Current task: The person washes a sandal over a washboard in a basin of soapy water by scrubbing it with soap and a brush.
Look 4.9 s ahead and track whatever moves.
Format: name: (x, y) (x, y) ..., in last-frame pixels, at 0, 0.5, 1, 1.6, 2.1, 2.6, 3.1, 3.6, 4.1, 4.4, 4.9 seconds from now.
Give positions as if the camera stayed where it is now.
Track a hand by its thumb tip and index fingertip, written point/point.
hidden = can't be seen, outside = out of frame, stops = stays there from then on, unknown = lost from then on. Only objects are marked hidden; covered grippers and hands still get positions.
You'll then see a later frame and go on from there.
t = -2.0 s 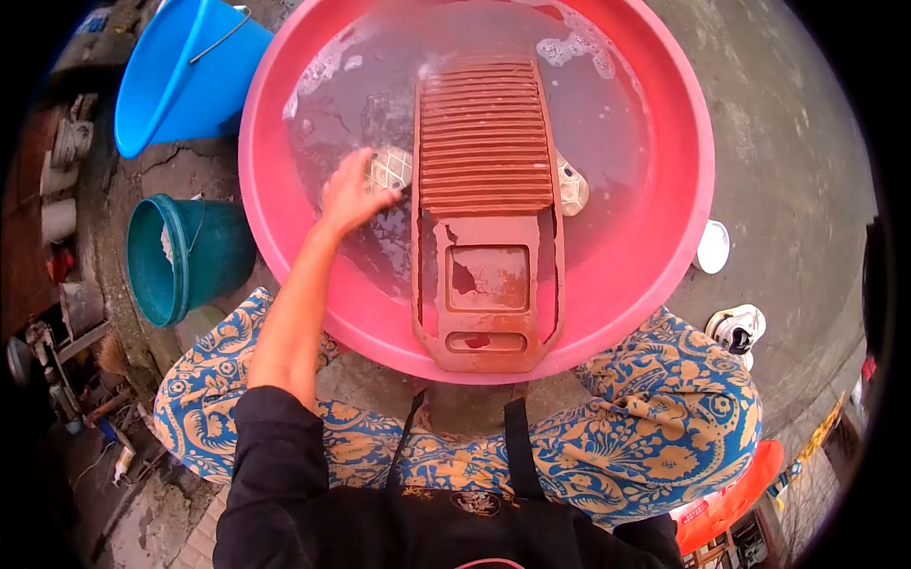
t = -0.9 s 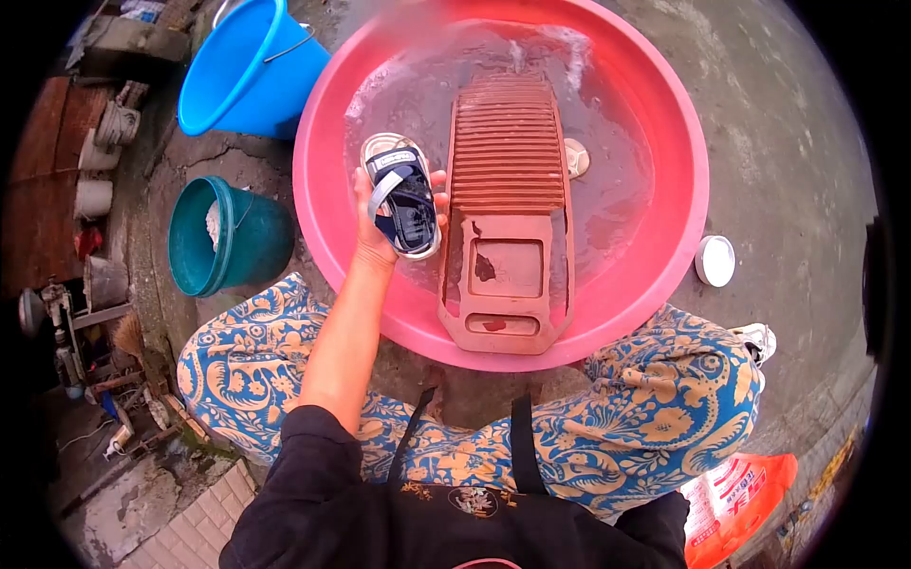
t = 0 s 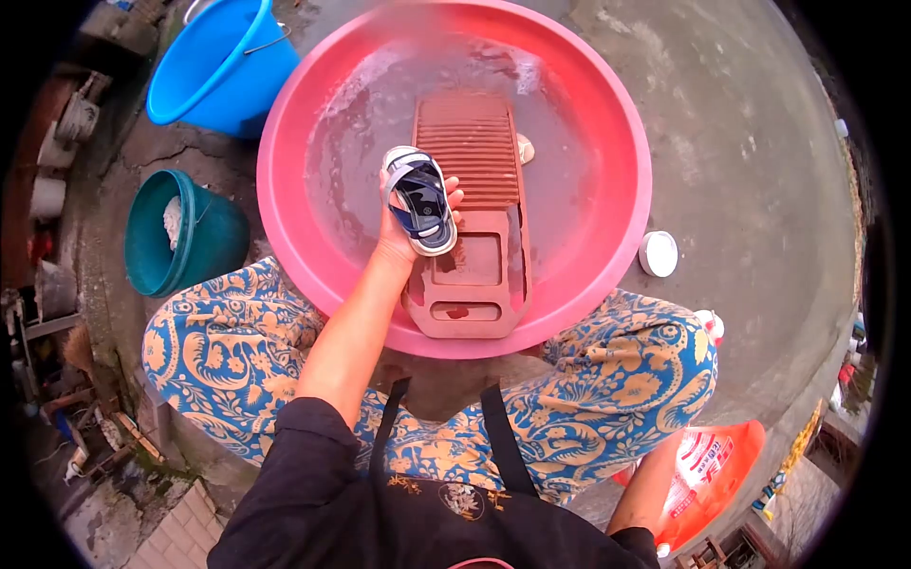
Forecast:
navy and white sandal: (420, 201) (449, 119) (454, 115) (478, 122) (493, 130) (487, 147) (485, 133) (488, 124) (517, 105) (529, 106) (451, 99)
white scrub brush with red bristles: hidden (610, 92) (539, 125) (492, 76) (456, 148) (481, 134) (454, 170) (462, 148) (539, 129) (535, 135) (528, 146)
left hand: (379, 171)/(437, 167) (457, 130)/(430, 95) (457, 156)/(438, 129) (469, 161)/(469, 123) (482, 191)/(478, 155) (481, 191)/(476, 158) (478, 179)/(439, 144) (479, 178)/(449, 144) (509, 135)/(482, 79) (521, 119)/(516, 100) (445, 125)/(419, 88)

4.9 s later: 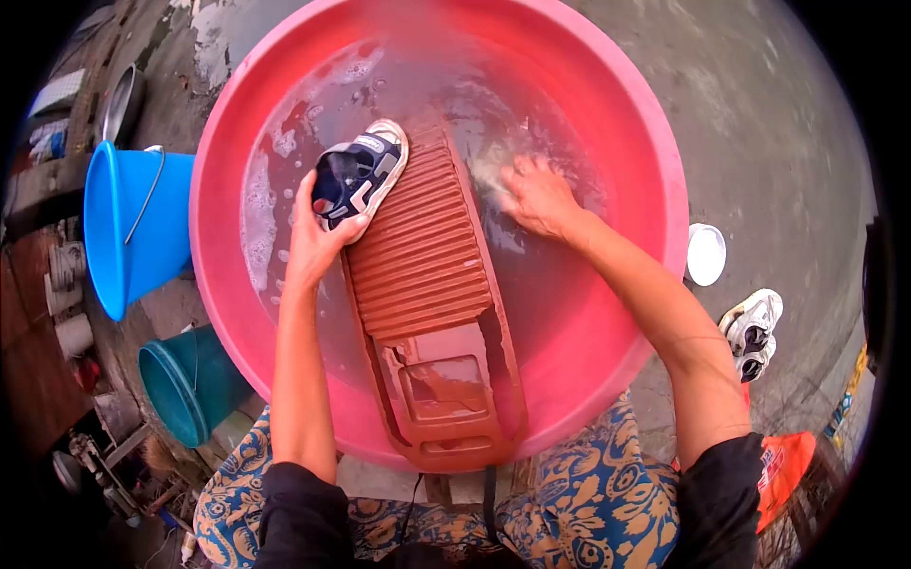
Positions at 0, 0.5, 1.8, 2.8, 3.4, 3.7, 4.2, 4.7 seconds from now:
navy and white sandal: (360, 175) (413, 222) (419, 208) (358, 209) (404, 229) (404, 231) (407, 232) (406, 224)
white scrub brush with red bristles: (494, 171) (439, 173) (401, 113) (547, 268) stops
left hand: (363, 221)/(319, 176) (414, 268)/(405, 234) (418, 271)/(415, 235) (335, 261)/(339, 227) (413, 282)/(360, 246) (406, 281)/(359, 246) (406, 278)/(366, 242) (421, 272)/(375, 236)
right hand: (505, 200)/(498, 168) (445, 198)/(435, 169) (405, 136)/(411, 114) (730, 244)/(745, 221) (687, 286)/(698, 269) (689, 286)/(700, 267) (678, 239)/(652, 197) (437, 249)/(422, 219)

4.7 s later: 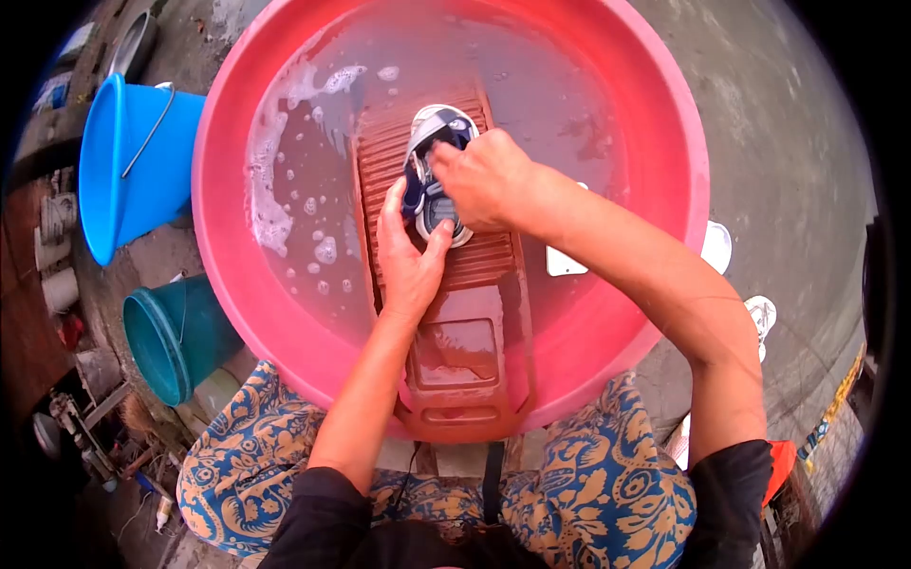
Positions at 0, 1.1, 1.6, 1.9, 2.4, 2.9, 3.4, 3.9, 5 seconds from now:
navy and white sandal: (434, 174) (438, 165) (446, 162) (446, 161) (433, 196) (352, 276) (345, 328) (365, 265) (386, 339)
white scrub brush with red bristles: (567, 245) (567, 245) (565, 220) (567, 220) (564, 266) (596, 354) (314, 453) (305, 460) (338, 388)
left hand: (444, 225)/(399, 183) (458, 200)/(427, 179) (475, 203)/(427, 174) (470, 196)/(429, 159) (430, 233)/(411, 203) (360, 309)/(371, 286) (370, 349)/(369, 304) (368, 328)/(380, 299) (406, 354)/(386, 309)
right hand: (462, 204)/(450, 172) (498, 151)/(482, 128) (521, 249)/(551, 190) (536, 245)/(556, 182) (512, 291)/(505, 253) (558, 310)/(520, 224) (364, 399)/(327, 349) (346, 404)/(308, 359) (363, 352)/(352, 271)

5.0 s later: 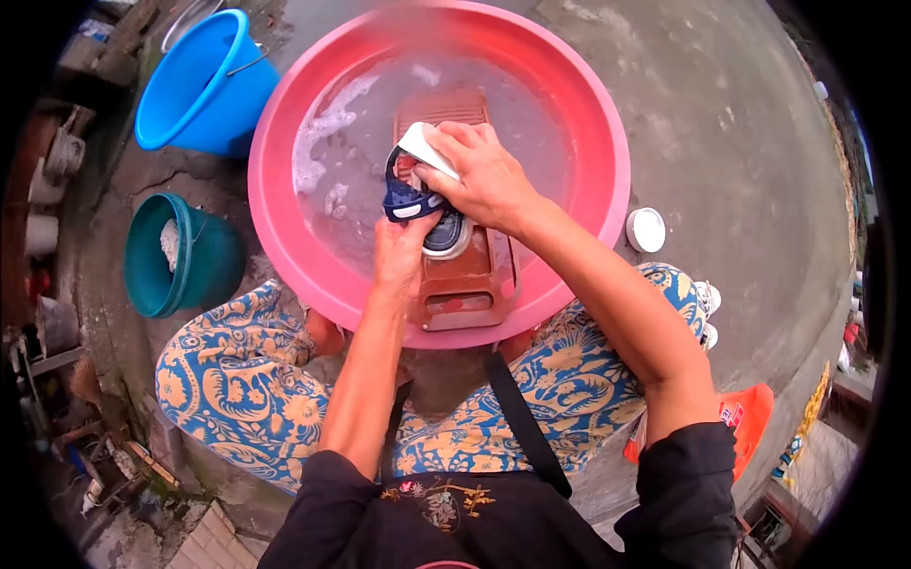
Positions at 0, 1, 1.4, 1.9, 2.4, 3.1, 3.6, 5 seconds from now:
navy and white sandal: (424, 203) (432, 221) (474, 226) (453, 209) (439, 197) (457, 197) (468, 200) (423, 156)
white scrub brush with red bristles: (430, 154) (404, 149) (442, 120) (444, 116) (442, 135) (461, 114) (474, 95) (457, 130)
left hand: (439, 210)/(427, 183) (459, 234)/(435, 179) (481, 253)/(464, 196) (480, 237)/(450, 175) (459, 239)/(438, 181) (458, 241)/(446, 189) (473, 252)/(468, 203) (403, 213)/(400, 207)
right hand: (421, 183)/(426, 135) (416, 184)/(414, 151) (432, 169)/(435, 130) (439, 148)/(445, 107) (434, 164)/(431, 142) (444, 138)/(451, 121) (467, 102)/(465, 99) (452, 119)/(446, 114)

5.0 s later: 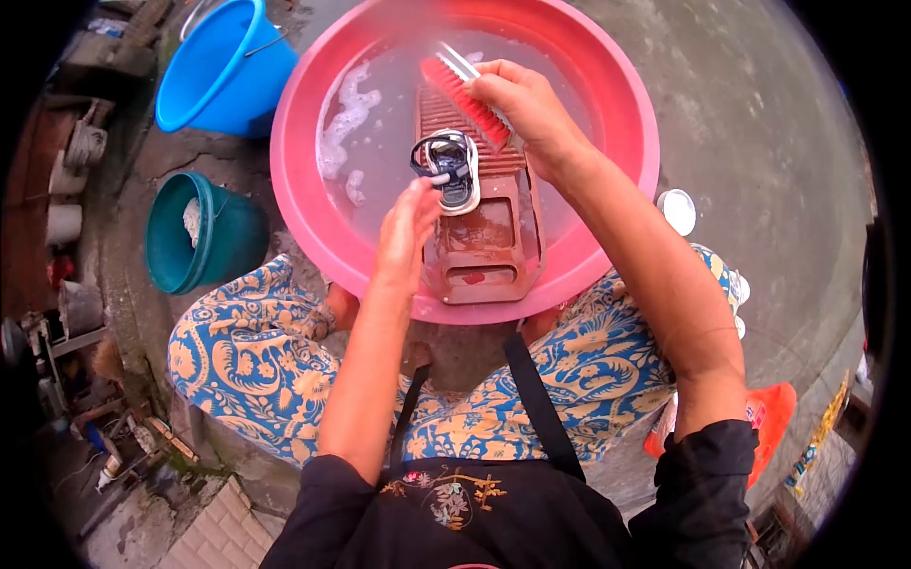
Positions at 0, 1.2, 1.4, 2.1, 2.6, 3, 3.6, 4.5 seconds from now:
white scrub brush with red bristles: (470, 95) (407, 169) (396, 166) (387, 161) (380, 165) (392, 163) (495, 62) (546, 56)
left hand: (419, 184)/(418, 181) (193, 105)/(199, 94) (135, 290)/(134, 277) (289, 397)/(295, 383) (289, 417)/(288, 397) (294, 412)/(295, 391) (125, 329)/(118, 297) (434, 175)/(417, 168)
right hand: (466, 86)/(461, 82) (437, 202)/(416, 173) (424, 203)/(410, 170) (416, 193)/(402, 163) (412, 198)/(397, 170) (416, 199)/(408, 165) (514, 36)/(481, 34) (559, 31)/(545, 32)

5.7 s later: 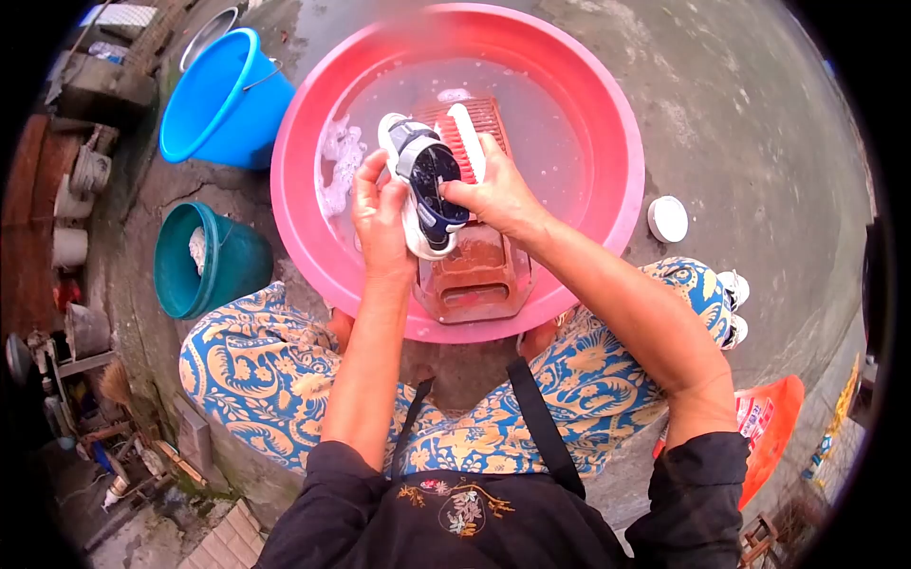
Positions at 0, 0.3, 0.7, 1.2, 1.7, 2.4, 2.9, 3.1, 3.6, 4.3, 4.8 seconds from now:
navy and white sandal: (424, 185) (417, 179) (342, 183) (365, 173) (384, 170) (397, 164) (398, 169) (380, 169) (382, 163) (389, 174) (392, 171)
white scrub brush with red bristles: (463, 145) (452, 127) (422, 170) (391, 183) (398, 191) (405, 203) (428, 184) (404, 212) (397, 204) (407, 219) (407, 197)
left hand: (388, 170)/(381, 149) (379, 169)/(420, 152) (307, 180)/(348, 154) (334, 179)/(373, 152) (348, 176)/(382, 156) (366, 174)/(398, 161) (370, 176)/(401, 159) (355, 172)/(386, 155) (354, 170)/(393, 153) (354, 180)/(388, 162) (364, 178)/(398, 158)
right hand: (444, 187)/(455, 145) (445, 168)/(457, 114) (438, 191)/(440, 167) (397, 210)/(391, 191) (411, 218)/(402, 194) (418, 225)/(411, 196) (424, 207)/(424, 191) (414, 236)/(411, 208) (406, 233)/(402, 180) (425, 247)/(414, 207) (419, 212)/(404, 175)

